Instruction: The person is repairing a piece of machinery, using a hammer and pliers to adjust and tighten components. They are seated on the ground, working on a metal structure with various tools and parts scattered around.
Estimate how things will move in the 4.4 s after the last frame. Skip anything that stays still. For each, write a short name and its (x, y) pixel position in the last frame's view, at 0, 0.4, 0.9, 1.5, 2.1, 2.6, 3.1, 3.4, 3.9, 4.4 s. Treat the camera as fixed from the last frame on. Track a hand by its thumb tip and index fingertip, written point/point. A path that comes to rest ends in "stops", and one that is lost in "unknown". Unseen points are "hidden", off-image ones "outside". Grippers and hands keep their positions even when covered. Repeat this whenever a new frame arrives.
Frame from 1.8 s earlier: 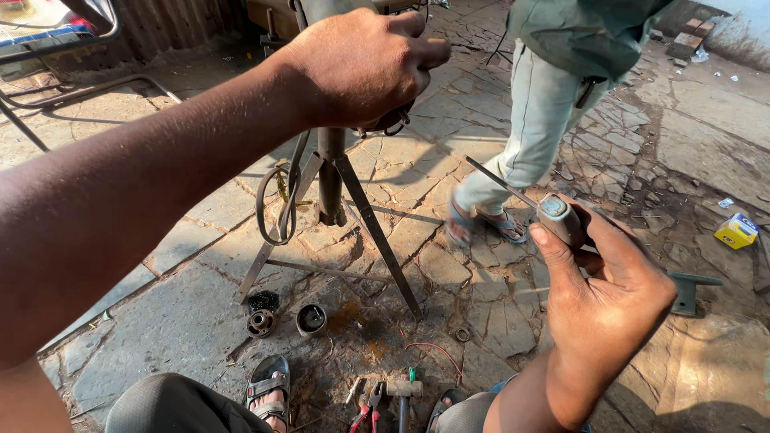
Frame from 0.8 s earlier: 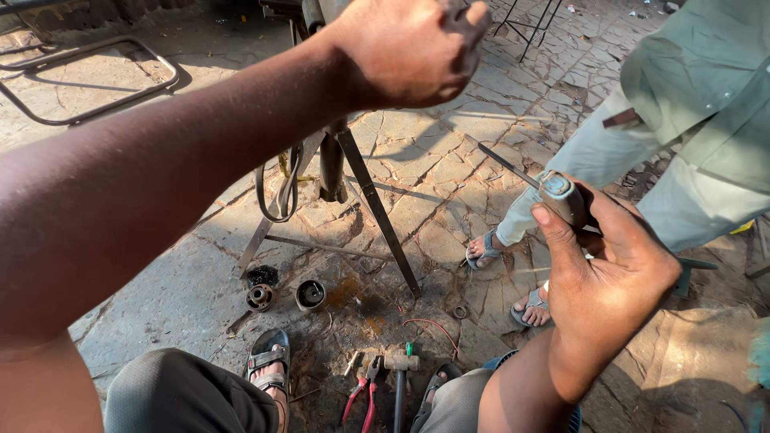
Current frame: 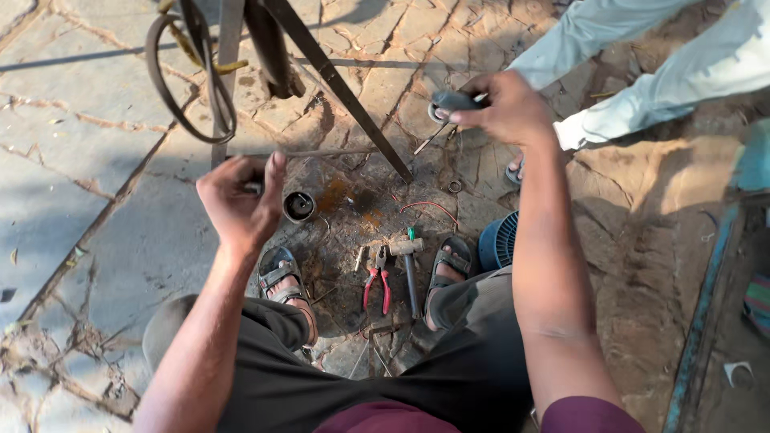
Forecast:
T-handle hex key: (451, 105) (409, 201) (411, 194) (375, 221) (333, 254) (352, 315) stops
red-handled pliers: (379, 278) (379, 278) (379, 278) (379, 278) (379, 278) (378, 271) (379, 268) (380, 265) (357, 274) (355, 272)
left hand: (282, 148)/(275, 177) (300, 178)/(292, 185) (277, 219)/(274, 222) (293, 203)/(284, 208) (291, 162)/(285, 185) (301, 167)/(292, 192) (304, 164)/(295, 179) (306, 159)/(287, 183) (300, 159)/(285, 182) (300, 155)/(282, 179)
right hand: (455, 121)/(459, 100) (400, 195)/(398, 190) (387, 186)/(394, 183) (373, 192)/(377, 192) (327, 242)/(335, 251) (367, 282)/(376, 282) (360, 289)/(375, 286) (372, 275)/(386, 264) (361, 280)/(347, 266) (361, 272)/(348, 261)

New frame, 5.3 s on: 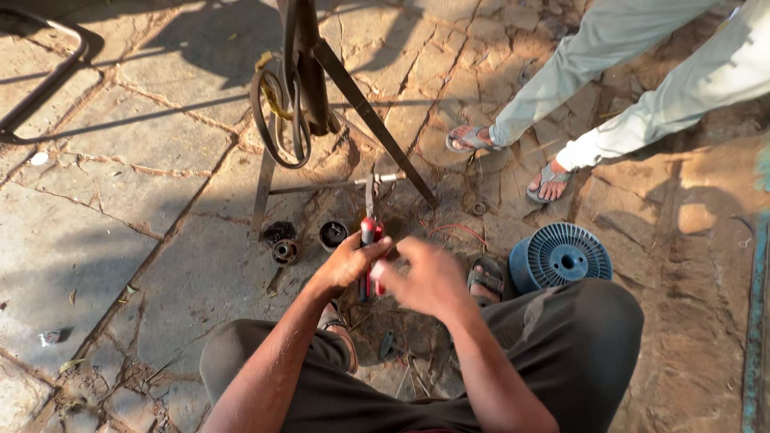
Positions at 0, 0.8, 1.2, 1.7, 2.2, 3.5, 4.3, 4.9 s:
red-handled pliers: (371, 235) (385, 241) (388, 224) (402, 200) (396, 120) (376, 28) (394, 42) outside
hammer: (442, 292) (442, 292) (438, 282) (442, 283) (427, 210) (694, 306) (521, 151) (493, 95)
small metal punch: (379, 179) (401, 212) (399, 207) (415, 178) (435, 75) outside outside outside
left hand: (390, 242)/(389, 246) (390, 278)/(363, 250) (386, 280)/(371, 259) (397, 266)/(375, 237) (355, 148)/(326, 116) (285, 57)/(281, 35) (307, 60)/(302, 32) (302, 6)/outside
right hand: (382, 265)/(396, 233) (415, 220)/(416, 218) (432, 279)/(448, 281) (428, 288)/(431, 301) (417, 223)/(415, 242) (590, 236)/(539, 212) (480, 188)/(449, 197) (452, 148)/(425, 166)

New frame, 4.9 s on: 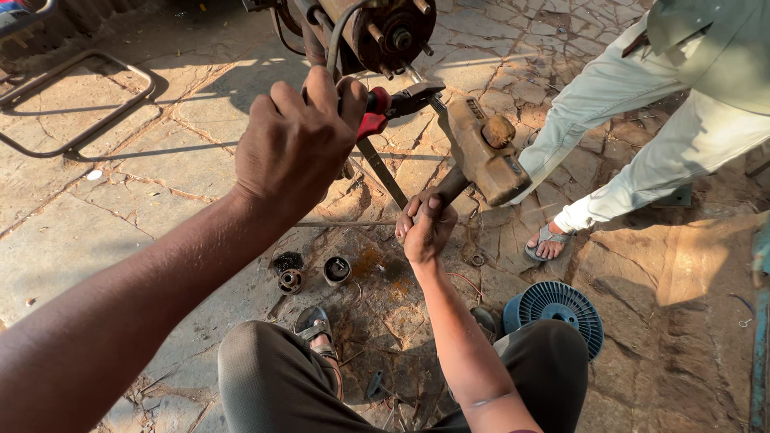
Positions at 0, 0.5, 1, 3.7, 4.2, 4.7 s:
T-handle hex key: (375, 385) (375, 385) (375, 385) (428, 156) (439, 153) (426, 123)
red-handled pliers: (385, 108) (399, 101) (385, 118) (389, 315) stops
hammer: (474, 162) (476, 156) (491, 190) (427, 297) stops
small metal punch: (430, 94) (430, 90) (416, 113) (404, 295) stops
right hand: (438, 202)/(417, 214) (440, 199)/(418, 212) (461, 230)/(430, 230) (445, 147)/(431, 153) (499, 112)/(475, 152) (515, 105)/(478, 154)

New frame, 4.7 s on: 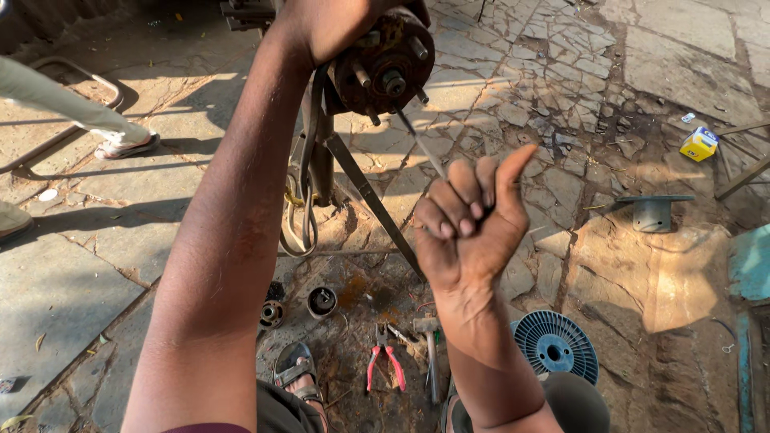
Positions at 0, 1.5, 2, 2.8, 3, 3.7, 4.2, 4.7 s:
T-handle hex key: (443, 178) (439, 194) (415, 200) (416, 183) (419, 185) (399, 212) (435, 215) (423, 202)
right hand: (536, 154)/(494, 207) (402, 221)/(440, 242) (375, 258)/(407, 241) (369, 267)/(394, 239) (382, 255)/(399, 241) (394, 233)/(387, 246) (506, 179)/(457, 201) (509, 178)/(467, 227)

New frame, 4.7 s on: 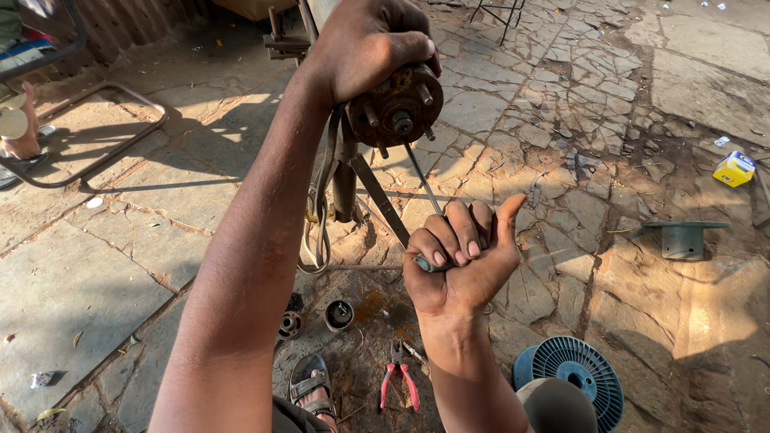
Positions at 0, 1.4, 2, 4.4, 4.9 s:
T-handle hex key: (442, 223) (442, 212) (443, 209) hidden (397, 331)
right hand: (526, 202)/(483, 248) (503, 196)/(484, 246) (419, 240)/(449, 250) (339, 398)/(341, 371) (399, 320)/(403, 311)

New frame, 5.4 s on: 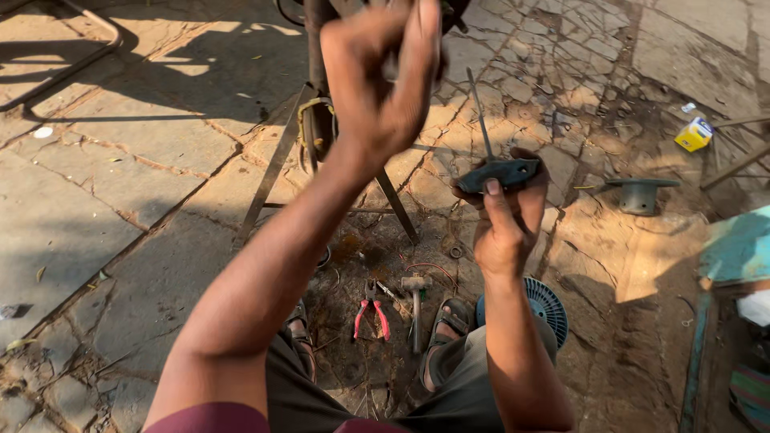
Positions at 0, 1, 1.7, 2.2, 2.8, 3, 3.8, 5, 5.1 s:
T-handle hex key: (494, 168) (499, 126) (499, 113) (490, 121) (503, 123) (493, 109) (491, 105) (497, 125) (497, 129)
left hand: outside/(473, 31) (462, 59)/(466, 66) (449, 58)/(464, 47) (448, 60)/(463, 44) (451, 59)/(465, 43) (451, 63)/(465, 49) (452, 69)/(463, 51) (460, 78)/(474, 58) (459, 78)/(473, 56)
right hand: (493, 186)/(518, 154) (530, 115)/(500, 126) (487, 142)/(506, 89) (500, 147)/(508, 101) (495, 130)/(504, 113) (492, 124)/(501, 81) (493, 124)/(484, 82) (526, 127)/(508, 134) (521, 124)/(505, 122)

